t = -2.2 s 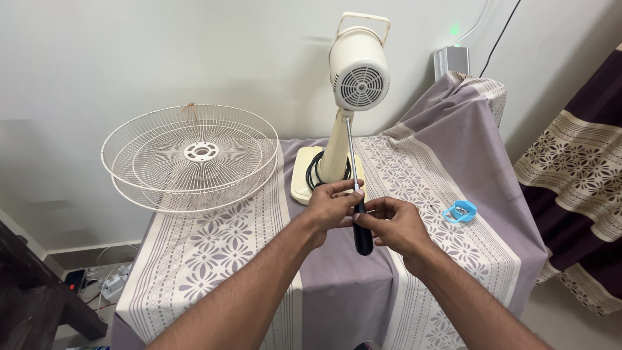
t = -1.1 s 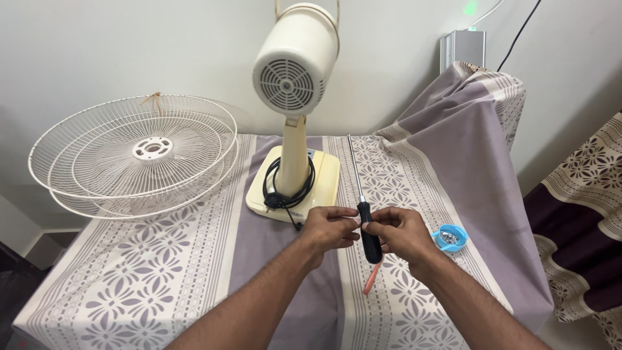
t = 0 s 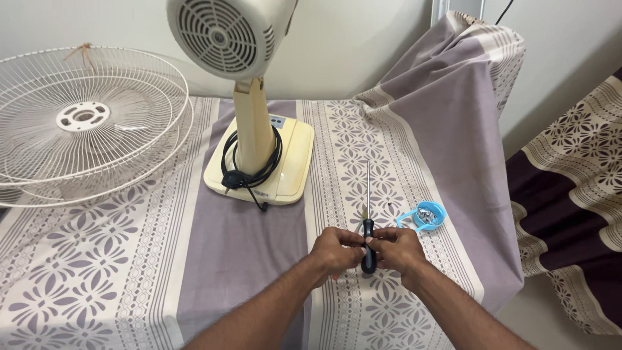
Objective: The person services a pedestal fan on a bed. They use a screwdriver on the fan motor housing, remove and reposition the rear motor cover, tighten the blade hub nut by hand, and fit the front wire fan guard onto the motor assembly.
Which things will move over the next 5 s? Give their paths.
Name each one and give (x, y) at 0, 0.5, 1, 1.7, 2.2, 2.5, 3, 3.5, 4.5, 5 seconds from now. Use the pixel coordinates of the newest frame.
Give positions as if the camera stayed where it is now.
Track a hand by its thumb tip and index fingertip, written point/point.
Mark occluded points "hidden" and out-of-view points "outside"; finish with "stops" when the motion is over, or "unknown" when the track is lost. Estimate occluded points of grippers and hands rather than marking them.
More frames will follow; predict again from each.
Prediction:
left hand: (363, 253)/(360, 244) (365, 261)/(364, 254) (356, 249)/(351, 241) (306, 198)/(296, 193) (284, 156)/(257, 149) (283, 136)/(252, 130) (272, 111)/(248, 97) (275, 97)/(256, 86) (259, 92)/(245, 97) (257, 93)/(246, 99)
right hand: (369, 240)/(371, 238) (370, 249)/(371, 250) (369, 247)/(378, 251) (341, 189)/(345, 184) (322, 154)/(328, 149) (317, 137)/(322, 132) (298, 123)/(306, 110) (288, 124)/(281, 109) (264, 123)/(247, 113) (268, 125)/(253, 114)

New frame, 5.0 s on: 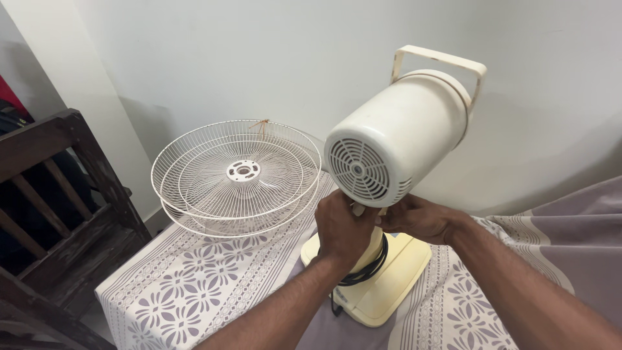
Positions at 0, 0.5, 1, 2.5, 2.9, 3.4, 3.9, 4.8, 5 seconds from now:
cream fan body with motor and base: (369, 214) (376, 203) (363, 190) (362, 172) (363, 174) (365, 180) (363, 190) (359, 185) (356, 184)
left hand: (380, 197)/(367, 198) (386, 179)/(377, 183) (383, 156)/(385, 160) (372, 141)/(375, 143) (371, 147)/(374, 150) (372, 154)/(375, 155) (368, 167)/(371, 166) (362, 163)/(370, 152) (358, 162)/(357, 140)
right hand: (380, 224)/(369, 207) (381, 216)/(377, 206) (382, 199)/(384, 187) (372, 168)/(393, 169) (368, 171)/(390, 175) (368, 176)/(389, 182) (363, 187)/(385, 190) (360, 188)/(387, 172) (356, 183)/(404, 156)

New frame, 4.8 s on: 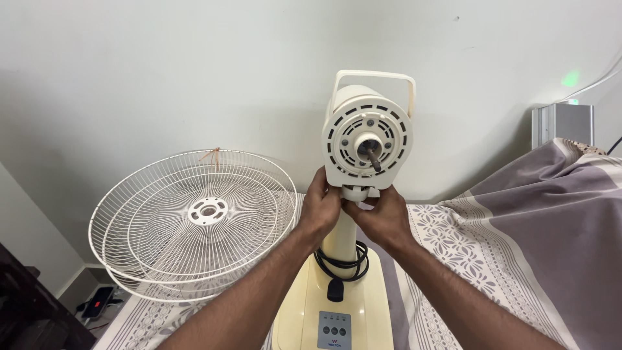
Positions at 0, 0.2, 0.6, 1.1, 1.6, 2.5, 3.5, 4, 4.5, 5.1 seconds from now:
white wire fan guard with slotted hub: (208, 211) (208, 211) (208, 211) (208, 211) (208, 211) (208, 211) (209, 211) (202, 180) (187, 170) (210, 168)
left hand: (338, 179)/(340, 167) (335, 179)/(327, 157) (334, 180)/(324, 161) (329, 195)/(312, 174) (275, 251)/(267, 230) (258, 266)/(259, 261) (152, 241)/(123, 242) (139, 245)/(101, 244) (103, 250)/(118, 247) (103, 257)/(129, 249)
right hand: (343, 203)/(361, 183) (341, 200)/(377, 166) (342, 198)/(375, 165) (335, 199)/(368, 183) (295, 243)/(303, 234) (296, 235)/(320, 223) (295, 243)/(295, 241) (302, 230)/(313, 209) (306, 236)/(316, 203) (345, 253)/(358, 212)

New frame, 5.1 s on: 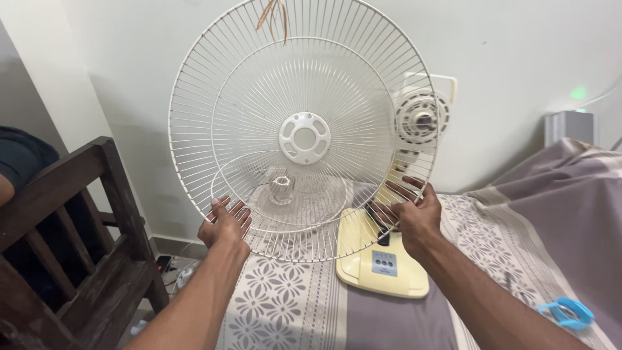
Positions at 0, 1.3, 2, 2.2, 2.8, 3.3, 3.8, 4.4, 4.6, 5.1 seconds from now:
white wire fan guard with slotted hub: (304, 138) (426, 127) (423, 122) stops
left hand: (214, 202)/(228, 201) (316, 168)/(327, 168) (324, 167)/(332, 170) (324, 167)/(331, 168) (323, 167)/(329, 168) (339, 175)/(314, 183) (364, 215)/(338, 216) (346, 218)/(331, 212) (328, 211)/(315, 206) (293, 197)/(285, 191)
right hand: (394, 208)/(404, 181) (545, 196)/(508, 195) (531, 184)/(496, 186) (527, 182)/(494, 185) (521, 182)/(490, 185) (487, 190)/(483, 195) (429, 223)/(429, 226) (371, 214)/(375, 208) (350, 211)/(354, 206) (304, 198)/(311, 195)

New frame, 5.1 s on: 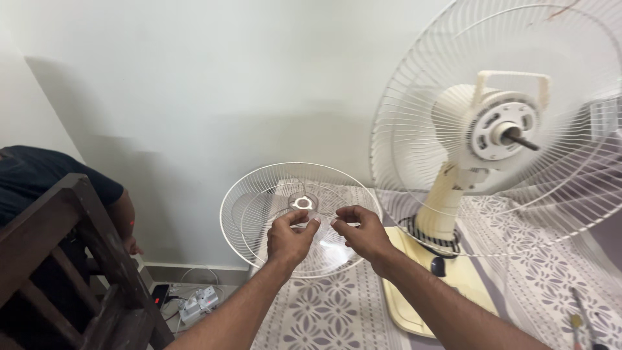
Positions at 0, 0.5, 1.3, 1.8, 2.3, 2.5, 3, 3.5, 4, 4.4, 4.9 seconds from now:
white plastic ring nut: (303, 203) (303, 203) (309, 209) (310, 208) (306, 189) (303, 182) (314, 173) (323, 178) (330, 190) (375, 195) (460, 210)
left hand: (318, 222)/(305, 213) (307, 218)/(299, 210) (309, 220)/(307, 212) (312, 219)/(309, 209) (304, 194)/(303, 189) (302, 189)/(298, 183) (312, 177)/(308, 179) (315, 175)/(313, 178) (318, 187)/(313, 190) (358, 191)/(350, 193) (433, 202)/(420, 202)
right hand: (333, 223)/(337, 215) (328, 219)/(336, 213) (319, 223)/(325, 216) (322, 228)/(328, 212) (315, 198)/(319, 194) (314, 188)/(317, 185) (324, 177)/(328, 173) (332, 181)/(335, 175) (337, 191)/(339, 180) (377, 196)/(377, 186) (454, 208)/(454, 196)

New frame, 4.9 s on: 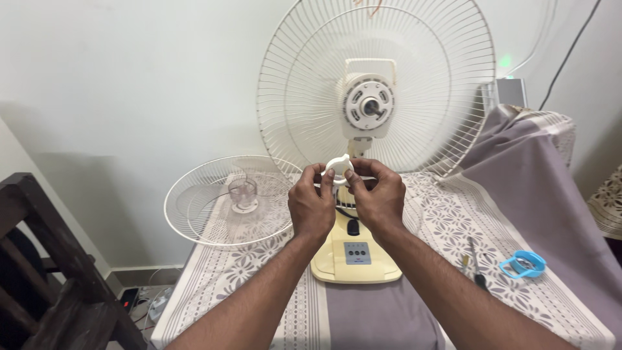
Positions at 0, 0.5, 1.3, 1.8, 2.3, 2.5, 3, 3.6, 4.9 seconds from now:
white plastic ring nut: (339, 169) (373, 149) (374, 112) (372, 112) (374, 112) (374, 112) (380, 112) (379, 112) (364, 112)
left hand: (331, 170)/(326, 172) (366, 150)/(360, 152) (367, 121)/(358, 119) (365, 116)/(358, 112) (367, 115)/(360, 108) (367, 119)/(359, 110) (374, 110)/(369, 101) (374, 116)/(365, 104) (356, 121)/(350, 117)
right hand: (347, 173)/(350, 164) (383, 153)/(386, 146) (382, 119)/(385, 111) (382, 120)/(384, 113) (381, 118)/(389, 106) (382, 113)/(387, 107) (382, 125)/(385, 124) (391, 115)/(393, 111) (376, 113)/(378, 107)

